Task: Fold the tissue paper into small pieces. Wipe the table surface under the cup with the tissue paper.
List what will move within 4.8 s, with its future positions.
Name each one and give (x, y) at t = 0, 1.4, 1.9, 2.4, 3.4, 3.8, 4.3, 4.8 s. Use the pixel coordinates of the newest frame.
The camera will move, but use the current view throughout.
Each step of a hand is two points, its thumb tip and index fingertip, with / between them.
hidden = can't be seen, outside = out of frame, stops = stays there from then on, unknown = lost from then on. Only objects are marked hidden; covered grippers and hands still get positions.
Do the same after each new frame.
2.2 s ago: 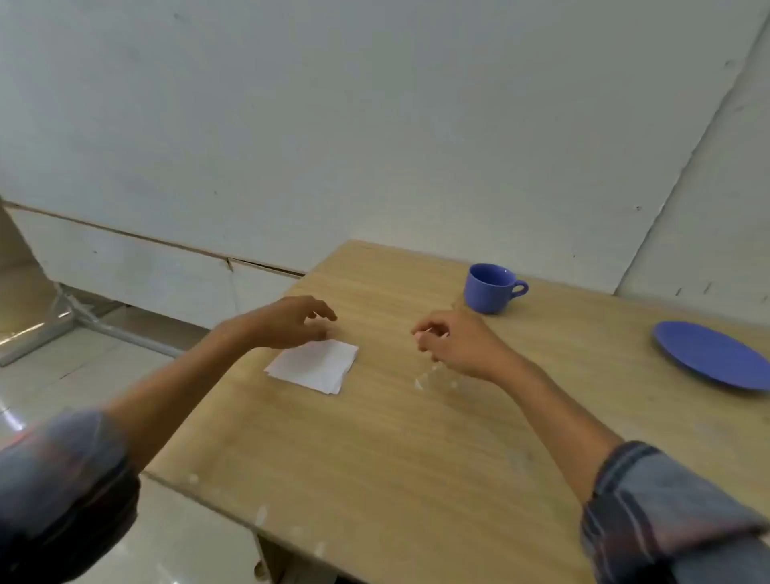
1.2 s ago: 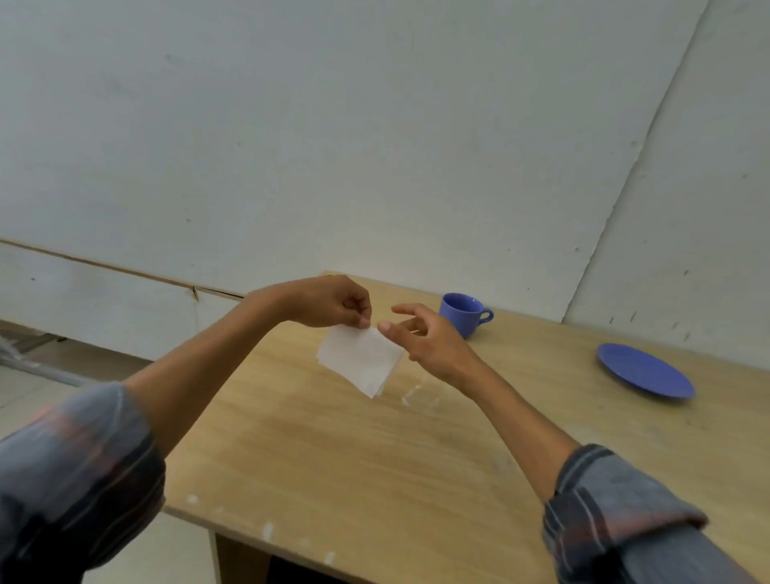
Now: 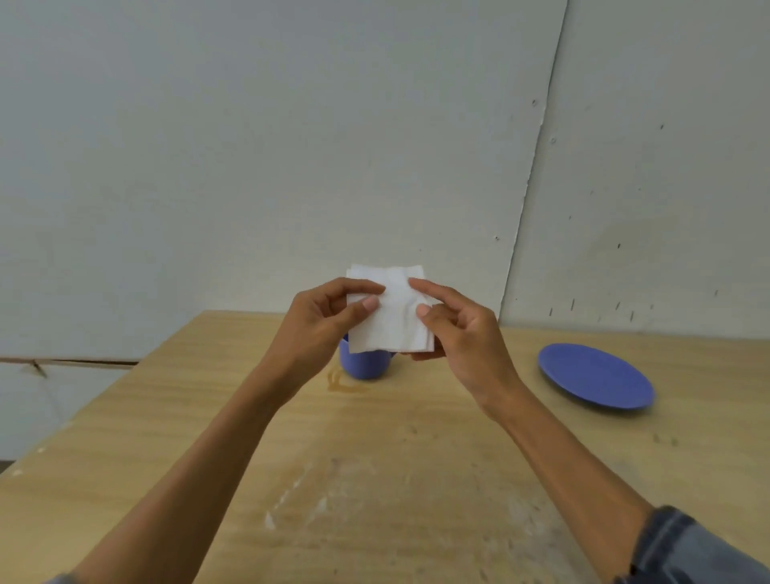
white tissue paper: (391, 309) (379, 334) (372, 361) (396, 322) (378, 338) (409, 323) (406, 323) (401, 316)
blue cup: (365, 360) (365, 360) (365, 360) (365, 360) (365, 360) (365, 360) (362, 346) (356, 335)
left hand: (372, 302)/(382, 295) (365, 305)/(373, 307) (371, 323)/(374, 333) (375, 306)/(360, 266) (376, 333)/(375, 320) (358, 322)/(359, 317) (371, 360)/(342, 307) (368, 348)/(340, 292)
right hand: (422, 307)/(412, 279) (407, 320)/(399, 318) (388, 339)/(389, 325) (407, 324)/(416, 301) (391, 334)/(393, 316) (423, 330)/(408, 323) (402, 341)/(402, 329) (401, 328)/(399, 324)

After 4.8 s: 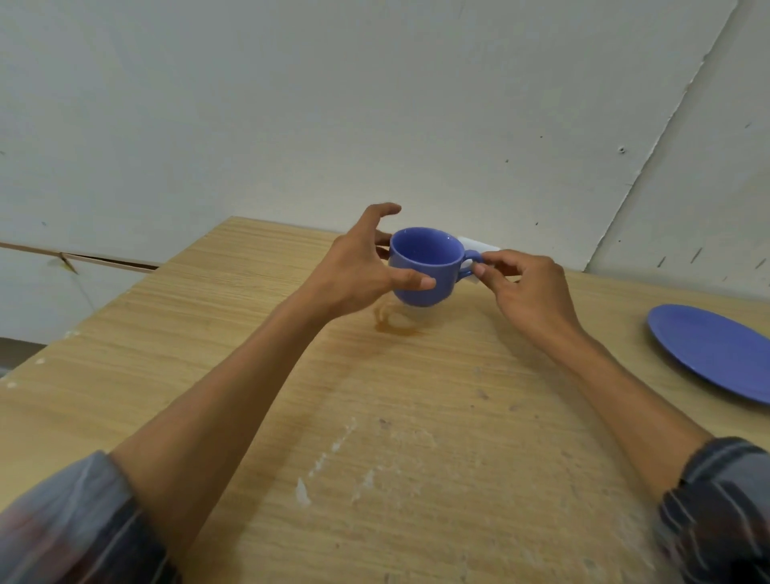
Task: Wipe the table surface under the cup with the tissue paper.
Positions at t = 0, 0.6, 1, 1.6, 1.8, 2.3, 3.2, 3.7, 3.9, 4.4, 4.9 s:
white tissue paper: (479, 247) (334, 234) (312, 243) (424, 248) (424, 254) (389, 284) (418, 331) (433, 289) (428, 282) (416, 341) (402, 326)
blue cup: (425, 266) (265, 251) (248, 258) (258, 264) stops
left hand: (435, 284)/(401, 206) (279, 266)/(255, 201) (260, 275)/(239, 214) (301, 191)/(324, 182) (369, 289)/(386, 278) (358, 306)/(361, 285) stops
right hand: (476, 262)/(472, 256) (327, 246)/(332, 247) (304, 256)/(314, 260) (437, 252)/(432, 238) (438, 253)/(431, 251) (405, 293)/(392, 292) (454, 344)/(419, 343) (455, 285)/(433, 279) (446, 280)/(430, 276) (434, 354)/(414, 354) (418, 338)/(399, 339)

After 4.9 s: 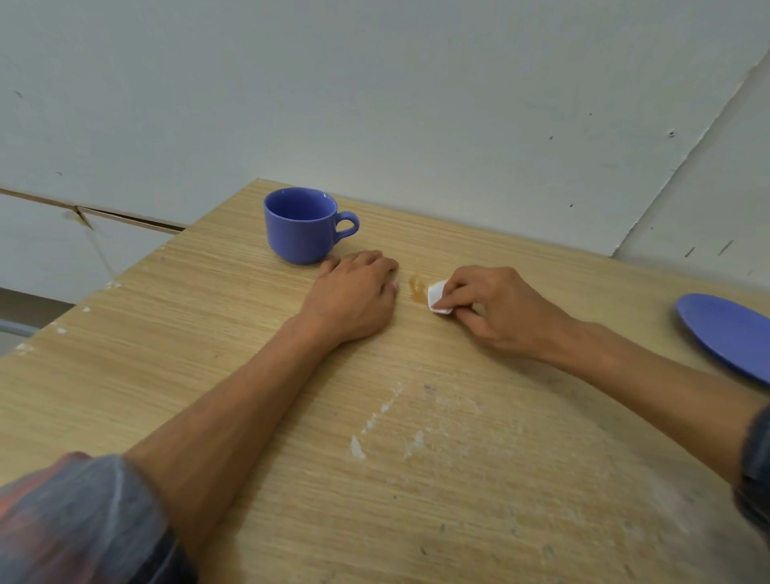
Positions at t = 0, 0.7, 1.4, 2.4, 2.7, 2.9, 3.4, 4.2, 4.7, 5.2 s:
white tissue paper: (439, 297) (438, 315) (447, 270) (423, 271) (417, 271) (421, 271) (422, 295) (444, 329) (450, 321) (447, 293)
left hand: (396, 277)/(396, 258) (395, 277)/(395, 257) (433, 268)/(437, 260) (426, 242)/(428, 241) (420, 269)/(428, 261) (411, 265)/(424, 261) (418, 280)/(427, 285) (442, 323)/(442, 327) (448, 317)/(451, 319) (446, 282)/(443, 285)
right hand: (456, 310)/(436, 311) (455, 326)/(433, 329) (456, 262)/(453, 254) (489, 276)/(470, 269) (481, 281)/(463, 275) (472, 290)/(458, 282) (473, 288)/(458, 281) (483, 290)/(470, 279) (482, 292)/(471, 281) (503, 291)/(488, 280)

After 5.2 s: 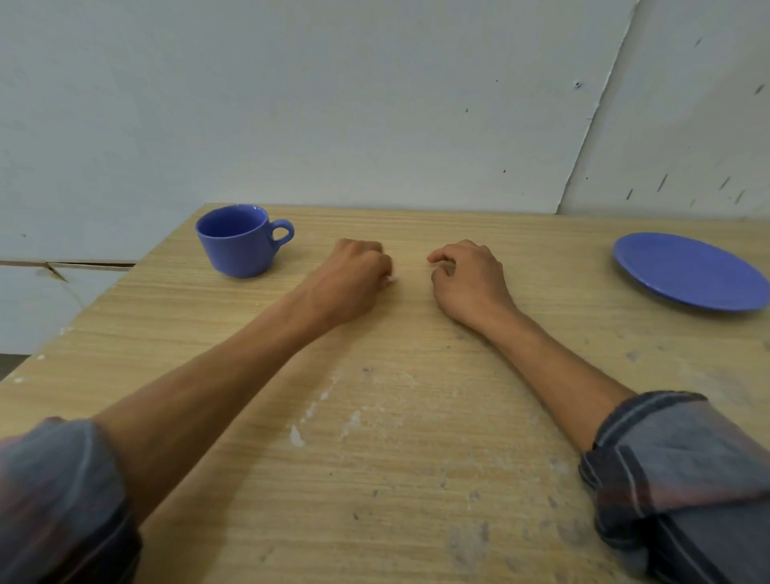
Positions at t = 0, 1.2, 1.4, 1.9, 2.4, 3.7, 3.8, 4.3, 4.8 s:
white tissue paper: (390, 278) (397, 310) (356, 274) (361, 261) (362, 263) (386, 276) (378, 258) (388, 253) (360, 257)
left hand: (385, 268)/(385, 271) (390, 302)/(397, 301) (348, 266)/(351, 269) (351, 252)/(357, 253) (352, 257)/(359, 258) (324, 284)/(330, 274) (329, 286)/(329, 270) (328, 285)/(330, 266) (315, 281)/(320, 262)
right hand: (442, 266)/(428, 258) (431, 271)/(419, 263) (431, 271)/(420, 261) (438, 268)/(420, 259) (445, 268)/(420, 257) (391, 274)/(386, 275) (381, 257)/(379, 257) (392, 254)/(390, 254) (369, 258)/(363, 260)

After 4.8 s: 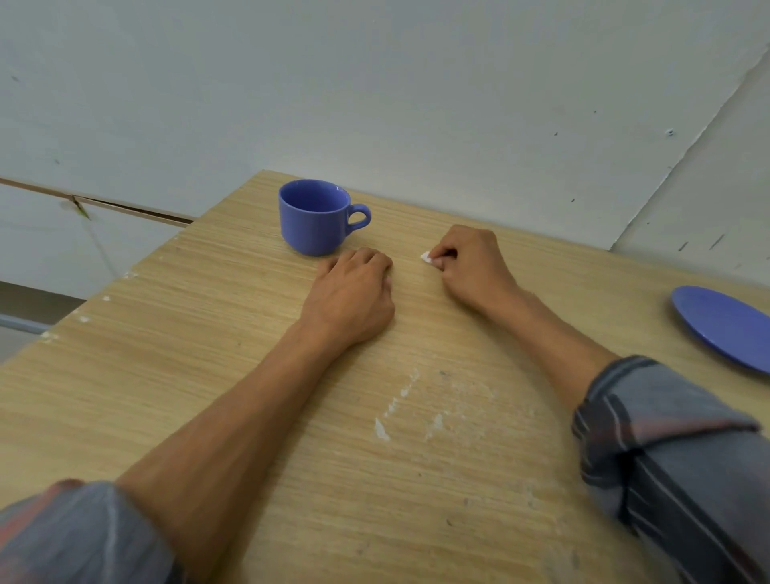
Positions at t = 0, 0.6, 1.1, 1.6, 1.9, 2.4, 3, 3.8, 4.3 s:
white tissue paper: (427, 256) (435, 312) (476, 282) (464, 267) (468, 267) (462, 289) (447, 299) (404, 278) (363, 291)
left hand: (388, 273)/(390, 255) (398, 269)/(414, 256) (471, 281)/(477, 272) (465, 277)/(459, 264) (466, 265)/(460, 267) (402, 263)/(406, 265) (402, 275)/(406, 279) (381, 259)/(393, 251) (348, 242)/(358, 242)
right hand: (436, 260)/(429, 260) (448, 313)/(439, 314) (487, 285)/(479, 270) (472, 282)/(475, 271) (473, 284)/(475, 265) (476, 292)/(469, 289) (468, 304)/(455, 306) (421, 283)/(412, 285) (379, 296)/(370, 293)

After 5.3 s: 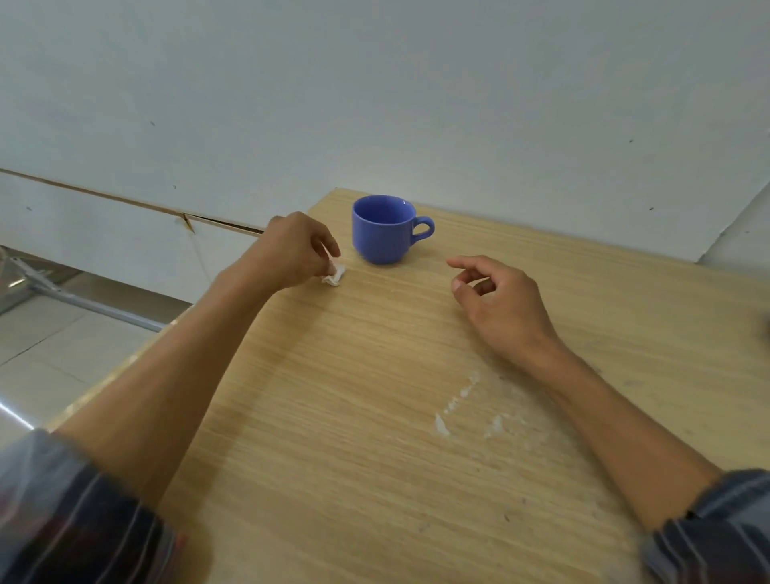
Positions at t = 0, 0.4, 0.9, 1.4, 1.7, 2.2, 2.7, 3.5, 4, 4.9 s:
white tissue paper: (334, 275) (343, 266) (338, 274) (373, 295) (535, 339) (516, 288) (506, 271) (595, 317) outside hidden
left hand: (332, 266)/(335, 257) (332, 259)/(340, 257) (315, 268)/(337, 264) (358, 295)/(370, 289) (512, 334)/(531, 328) (509, 285)/(514, 283) (497, 269)/(499, 266) (568, 320)/(590, 307) outside/(733, 296) unknown
right hand: (457, 279)/(446, 259) (456, 283)/(443, 262) (459, 283)/(444, 262) (558, 296)/(545, 275) (576, 306)/(559, 287) (590, 300)/(572, 284) (604, 297)/(585, 281) (623, 294)/(604, 284) outside unknown

